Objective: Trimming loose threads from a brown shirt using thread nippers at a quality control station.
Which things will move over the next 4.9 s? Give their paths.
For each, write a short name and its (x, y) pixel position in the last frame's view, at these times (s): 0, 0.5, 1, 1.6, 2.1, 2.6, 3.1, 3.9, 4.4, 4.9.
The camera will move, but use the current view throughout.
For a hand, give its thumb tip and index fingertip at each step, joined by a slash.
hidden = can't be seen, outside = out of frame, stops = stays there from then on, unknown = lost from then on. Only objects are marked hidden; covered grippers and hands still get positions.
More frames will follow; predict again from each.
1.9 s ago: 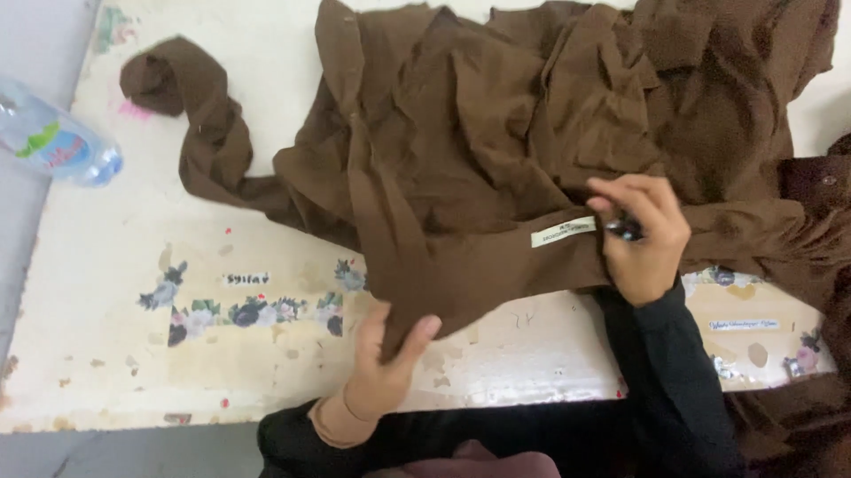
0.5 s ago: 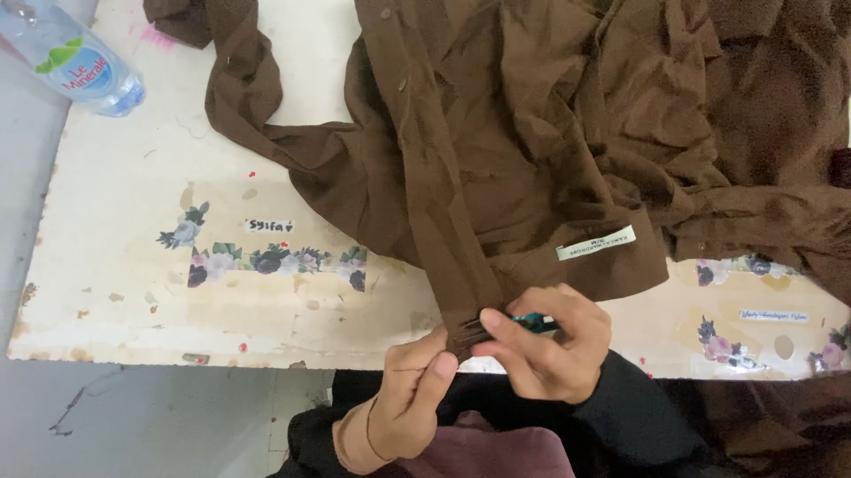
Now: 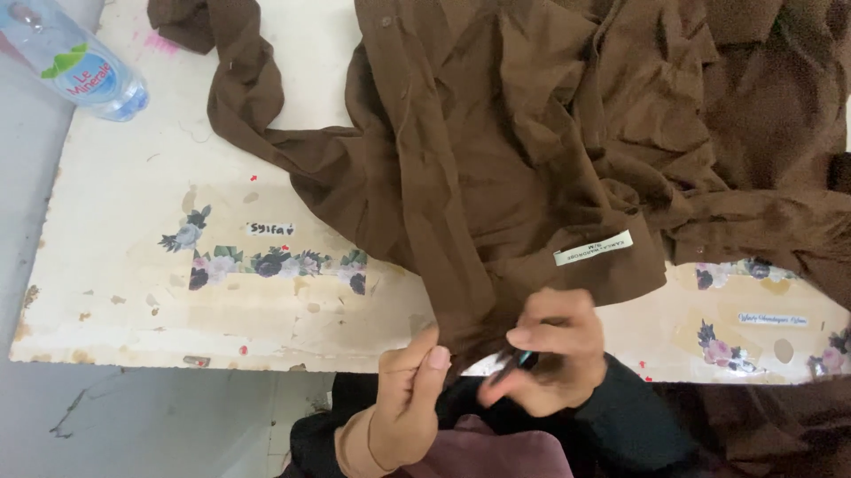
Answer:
teal and black thread nippers: (516, 362) (530, 409) (513, 322) (520, 349) (540, 385) (535, 399) (531, 420) (508, 326) (508, 327) (497, 330)
left hand: (441, 351)/(454, 367) (437, 320)/(471, 305) (441, 328)/(466, 327) (449, 327)/(484, 323) (437, 320)/(473, 311) (434, 313)/(457, 296) (428, 312)/(452, 291) (433, 317)/(461, 290) (435, 316)/(460, 286) (434, 324)/(456, 294)
right hand: (490, 370)/(497, 330) (508, 437)/(499, 394) (488, 347)/(498, 316) (477, 365)/(478, 325) (484, 369)/(487, 348) (489, 363)/(486, 365) (493, 413)/(492, 381) (488, 341)/(494, 318) (484, 334)/(493, 324) (480, 344)/(487, 324)

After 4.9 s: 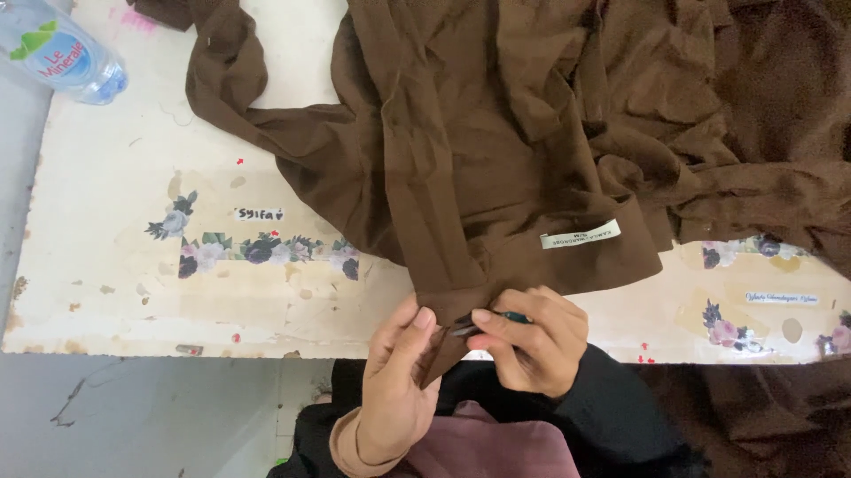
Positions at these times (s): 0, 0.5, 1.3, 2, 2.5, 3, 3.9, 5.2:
brown button-up shirt: (499, 149) (496, 146) (503, 133) (528, 89) (501, 88) (511, 94) (508, 90) (494, 101)
teal and black thread nippers: (492, 321) (486, 403) (603, 306) (668, 165) (629, 168) (570, 194) (572, 187) (507, 230)
left hand: (426, 316)/(450, 284) (429, 320)/(432, 293) (392, 293)/(362, 258) (520, 183)/(511, 200) (507, 202)/(509, 205) (515, 217)/(500, 227) (504, 194)/(502, 201) (482, 177)/(472, 198)
right hand: (474, 336)/(481, 315) (475, 389)/(460, 365) (570, 273)/(546, 272) (604, 135)/(617, 98) (576, 154)/(571, 182) (537, 172)/(529, 196) (510, 205)/(516, 160) (488, 200)/(486, 211)

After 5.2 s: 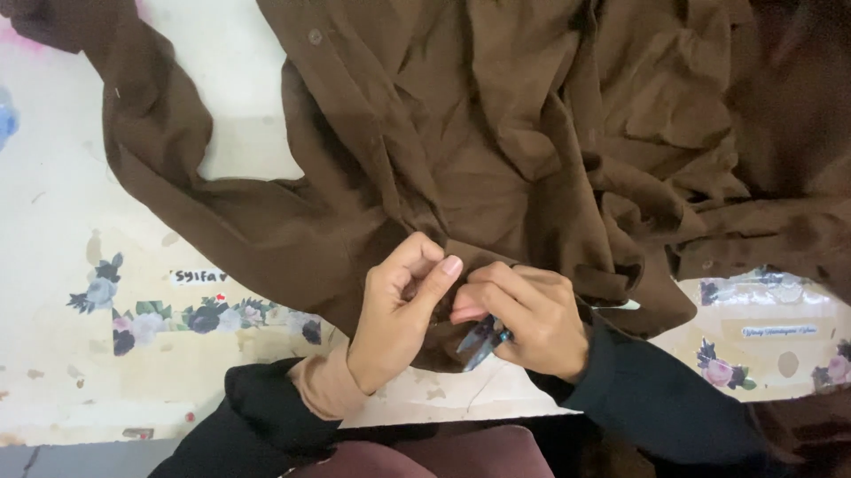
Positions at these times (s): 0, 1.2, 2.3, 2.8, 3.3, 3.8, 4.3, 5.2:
brown button-up shirt: (465, 166) (461, 168) (472, 233) (439, 240) (440, 246) (443, 252) (449, 250) (467, 246)
teal and black thread nippers: (484, 339) (476, 306) outside (608, 290) (618, 295) (616, 292) (613, 296) (555, 352)
left hand: (454, 258)/(443, 281) (434, 252)/(430, 269) (178, 354)/(176, 366) (409, 371)/(380, 294) (472, 330)/(465, 316) (509, 323)/(525, 313) (502, 317)/(503, 331) (508, 320)/(512, 327)
right hand: (459, 303)/(460, 307) (469, 313)/(458, 300) (824, 296)/(813, 299) (612, 289)/(578, 255) (612, 268)/(593, 255) (611, 267)/(591, 253) (613, 274)/(594, 253) (538, 362)/(554, 328)

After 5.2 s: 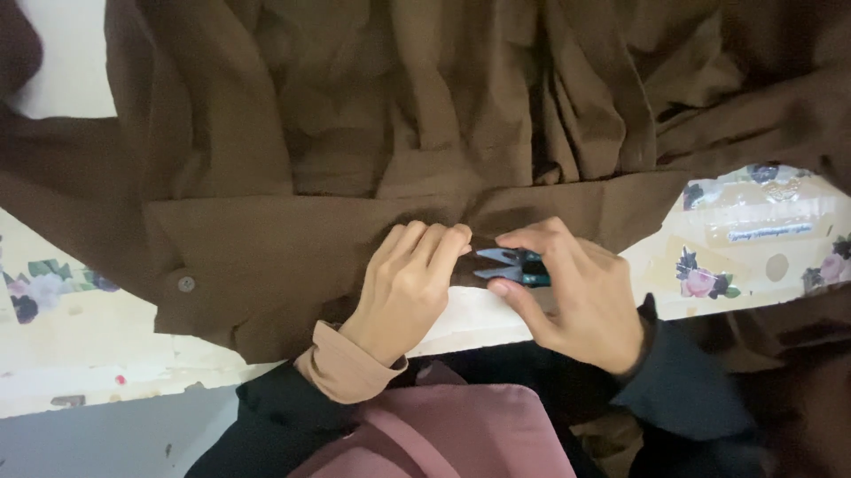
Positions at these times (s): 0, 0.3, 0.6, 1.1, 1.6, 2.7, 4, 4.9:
brown button-up shirt: (406, 153) (404, 138) (403, 137) (405, 140) (369, 143) (369, 143) (324, 101) (339, 83)
teal and black thread nippers: (512, 266) (521, 260) (507, 260) (510, 262) (464, 273) (447, 256) (812, 137) (619, 178)
left hand: (457, 235)/(462, 243) (467, 242)/(462, 249) (467, 243)/(462, 251) (449, 240)/(450, 246) (322, 240)/(331, 251) (336, 265)/(342, 278) (427, 222)/(419, 235) (406, 229)/(434, 202)
right hand: (492, 279)/(511, 239) (501, 268)/(507, 245) (497, 264)/(498, 254) (496, 261)/(497, 252) (447, 278)/(450, 255) (423, 262)/(424, 236) (706, 159)/outside (542, 190)/(525, 186)

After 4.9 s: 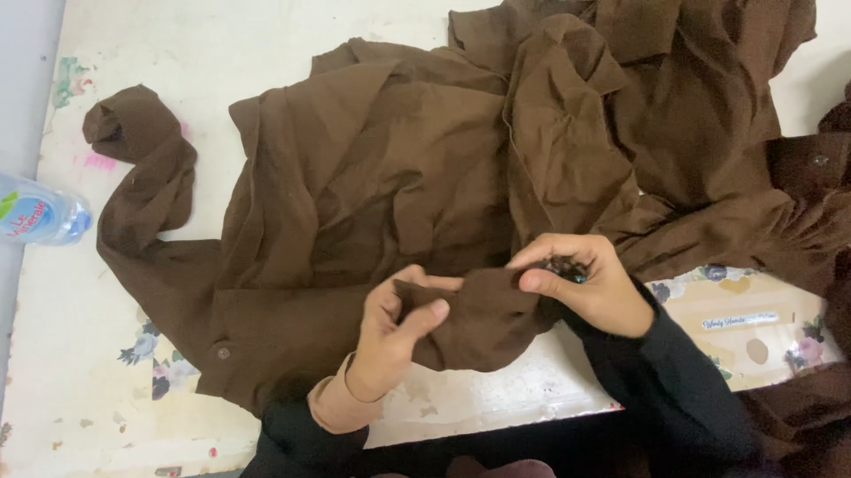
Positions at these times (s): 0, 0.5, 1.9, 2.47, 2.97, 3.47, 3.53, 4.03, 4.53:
brown button-up shirt: (406, 226) (409, 233) (387, 275) (391, 255) (366, 282) (362, 286) (361, 282) (386, 247) (436, 184)
teal and black thread nippers: (564, 268) (604, 246) (826, 300) (812, 284) (583, 273) (570, 299) (588, 271) (785, 297) outside
left hand: (443, 303)/(459, 287) (340, 263)/(324, 278) (12, 317)/(25, 325) (69, 315)/outside (514, 315)/(445, 355) (487, 320)/(426, 359) (490, 332)/(443, 354) (169, 167)/(182, 161) (117, 379)/(122, 333)
right hand: (521, 276)/(513, 276) (546, 266)/(546, 254) (755, 320)/(751, 291) (742, 273)/(746, 279) (521, 259)/(489, 269) (493, 315)/(488, 312) (521, 276)/(522, 261) unknown

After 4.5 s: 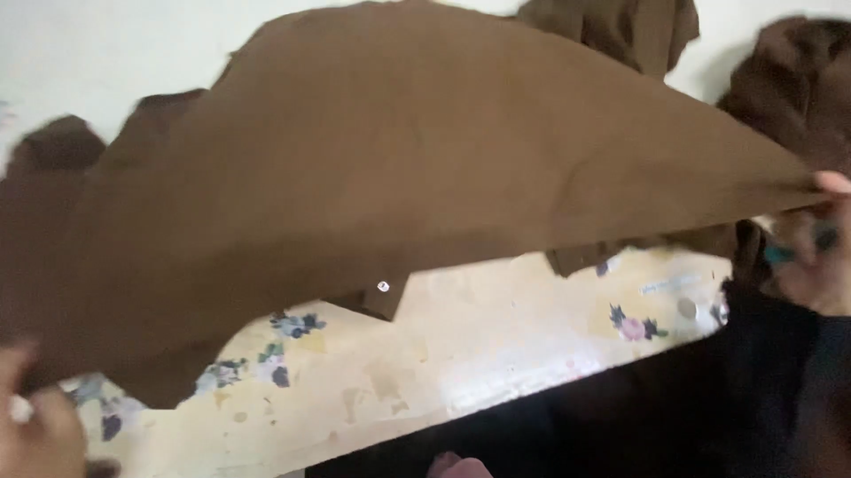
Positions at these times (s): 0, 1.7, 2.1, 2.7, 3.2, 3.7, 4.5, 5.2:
brown button-up shirt: (386, 173) (338, 279) (355, 266) (366, 246) (348, 245) (362, 273) (355, 281) (352, 286)
teal and black thread nippers: (795, 246) hidden (454, 349) (358, 294) (379, 396) (410, 457) (449, 351) hidden
left hand: (68, 404)/(71, 354) (193, 467)/(190, 454) (242, 379)/(191, 344) (273, 239)/(256, 215) (211, 228)/(212, 253) (190, 369)/(201, 363) (352, 341)/(327, 328) (322, 384)/(333, 388)

